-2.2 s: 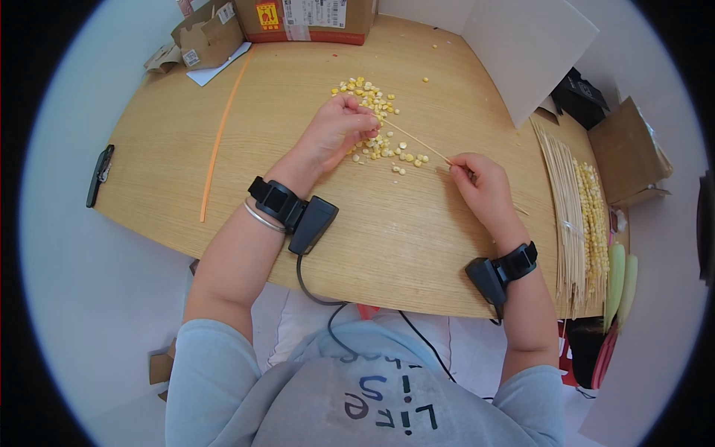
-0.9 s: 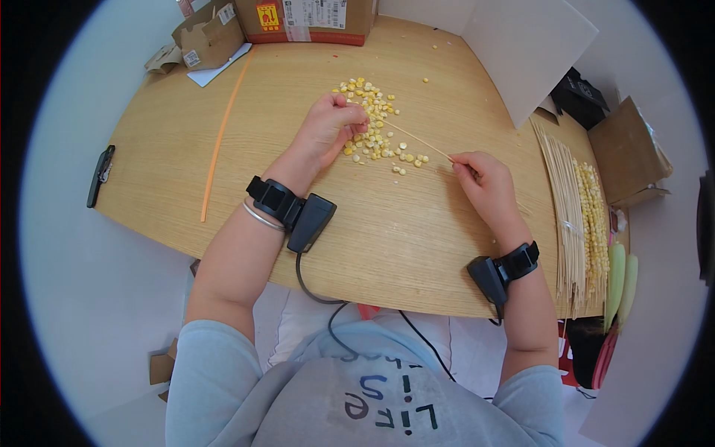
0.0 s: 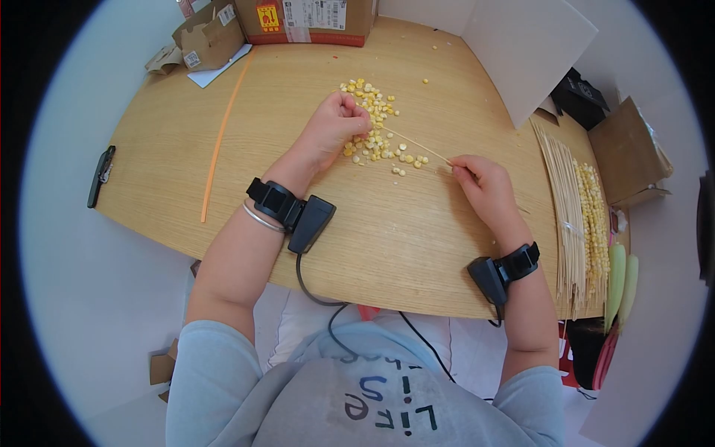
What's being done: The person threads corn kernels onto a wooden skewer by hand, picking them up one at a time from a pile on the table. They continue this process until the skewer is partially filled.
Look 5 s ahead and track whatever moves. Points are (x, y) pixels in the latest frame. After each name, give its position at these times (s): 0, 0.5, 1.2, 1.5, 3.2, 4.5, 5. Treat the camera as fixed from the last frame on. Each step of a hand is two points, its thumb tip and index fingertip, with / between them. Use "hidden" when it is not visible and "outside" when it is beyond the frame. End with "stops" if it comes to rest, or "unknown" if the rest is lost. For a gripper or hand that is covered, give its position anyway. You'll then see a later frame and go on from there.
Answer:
wooden skewer: (452, 164) (462, 158) (472, 149) (470, 150) hidden (456, 162) (456, 162)
left hand: (371, 122)/(355, 107) (356, 115)/(353, 103) (379, 143)/(391, 118) (376, 142)/(389, 119) (378, 158)/(375, 142) (367, 118)/(355, 105) (367, 118)/(357, 108)
right hand: (457, 170)/(454, 163) (465, 163)/(463, 158) (478, 153)/(476, 147) (474, 156)/(473, 150) unknown

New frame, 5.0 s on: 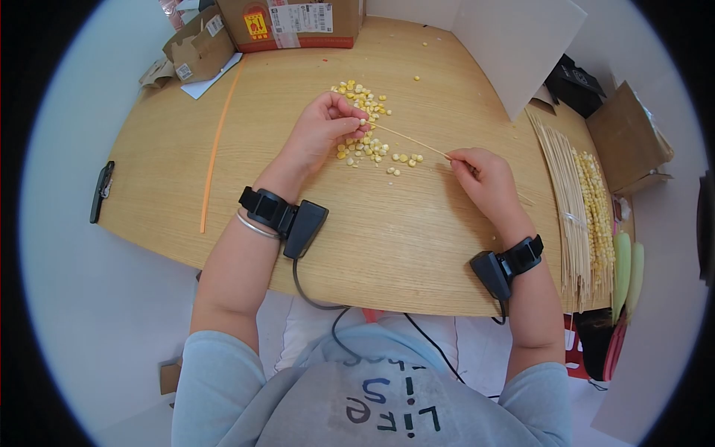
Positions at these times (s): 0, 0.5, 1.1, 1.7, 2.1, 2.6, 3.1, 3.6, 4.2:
wooden skewer: (450, 158) (450, 159) (450, 161) (452, 158) (449, 158) (451, 159) (448, 160) (441, 160) (426, 146)
corn kernel: (363, 121) (363, 121) (366, 122) (365, 118) (366, 119) (368, 117) (369, 118) (372, 120) (348, 105)
left hand: (358, 119)/(347, 110) (359, 118)/(347, 109) (361, 121)/(345, 110) (361, 117)/(345, 110) (360, 117)/(344, 108) (362, 116)/(344, 107) (362, 115)/(345, 106) (368, 120)/(349, 107) (339, 104)/(326, 100)

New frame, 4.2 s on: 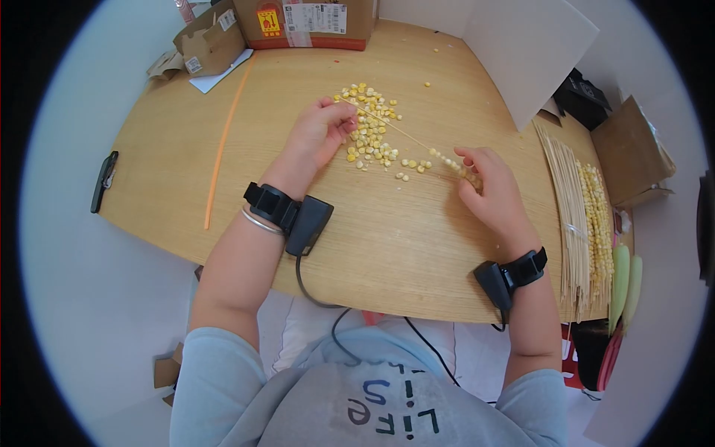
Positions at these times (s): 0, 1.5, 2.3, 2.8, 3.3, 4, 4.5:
wooden skewer: (436, 153) (405, 133) (448, 150) stops
corn kernel: (360, 108) (402, 132) hidden hidden hidden hidden hidden
left hand: (351, 107)/(338, 102) (374, 115)/(369, 112) (335, 122)/(339, 112) (331, 126)/(333, 118) (349, 136)/(341, 132) (327, 124)/(334, 114) (330, 124)/(335, 116)

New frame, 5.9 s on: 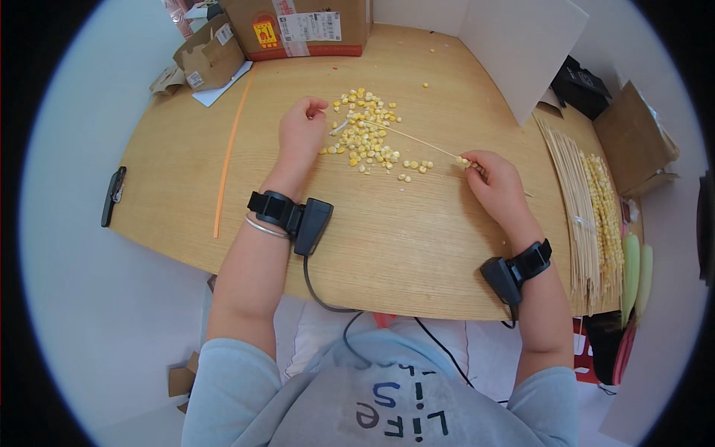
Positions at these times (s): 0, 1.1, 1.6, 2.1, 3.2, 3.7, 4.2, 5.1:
corn kernel: hidden hidden (343, 115) (354, 115) (360, 121) (361, 120) (363, 125) (362, 115)
left hand: (322, 116)/(324, 107) (332, 134)/(327, 131) (340, 117)/(340, 113) (347, 113)/(350, 107) (356, 118)/(353, 111) (357, 120)/(347, 108) (363, 125)/(349, 112) (356, 116)/(339, 109)

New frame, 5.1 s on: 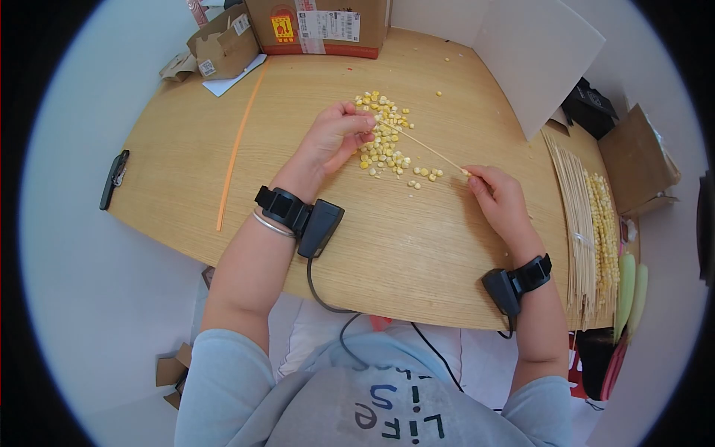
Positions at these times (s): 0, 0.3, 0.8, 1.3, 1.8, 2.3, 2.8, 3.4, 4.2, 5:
wooden skewer: (455, 165) (456, 166) (456, 166) (454, 165) (426, 148) (422, 145) (425, 139) (420, 134) (406, 136) (409, 137)
corn kernel: (378, 118) (379, 117) (380, 118) (380, 118) (341, 102) (337, 104) (339, 100) (347, 102) stops
left hand: (372, 119)/(355, 110) (372, 118)/(358, 109) (374, 119)/(356, 110) (374, 119)/(355, 110) (337, 103)/(326, 106) (332, 104)/(321, 106) (333, 101)/(323, 106) (341, 104)/(331, 109) stops
right hand: (471, 180)/(466, 171) (470, 179)/(467, 170) (468, 180)/(465, 171) (468, 179)/(464, 171) (478, 187)/(477, 158) (485, 183)/(488, 181) (487, 178)/(488, 177) (482, 177)/(484, 175) unknown

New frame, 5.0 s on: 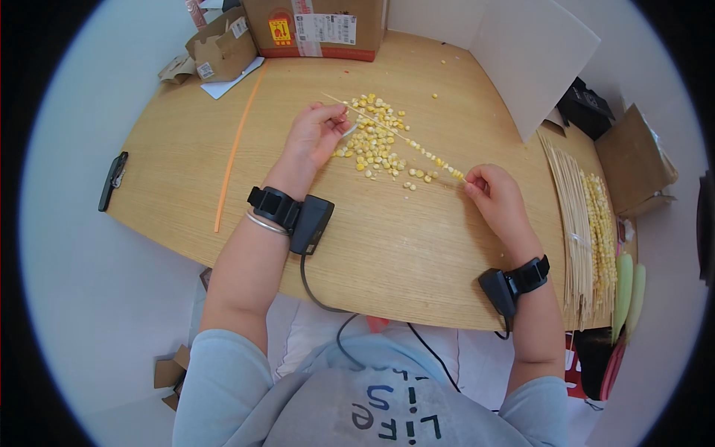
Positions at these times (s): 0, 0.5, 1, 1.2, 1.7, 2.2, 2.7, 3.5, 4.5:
wooden skewer: (404, 139) (403, 138) (403, 136) (402, 135) (395, 134) (413, 144) (463, 166) (487, 162) (469, 171)
corn kernel: (346, 105) (346, 108) (358, 111) (371, 116) (400, 138) (417, 146) hidden hidden hidden
corn kernel: hidden hidden hidden hidden hidden hidden hidden (405, 162) (382, 128)
left hand: (339, 105)/(328, 109) (338, 107)/(331, 108) (352, 110)/(342, 113) (364, 116)/(351, 114) (390, 133)/(379, 125) (364, 112)/(362, 115) (405, 165)/(397, 154) (402, 167)/(397, 156) (375, 125)/(365, 119)
right hand: (468, 187)/(472, 183) (469, 186)/(475, 183) (465, 186)/(470, 185) (461, 189)/(471, 188) (453, 193)/(464, 190) (473, 182)/(481, 176) (481, 183)/(470, 170) (494, 174)/(487, 166) (473, 176)/(470, 172)

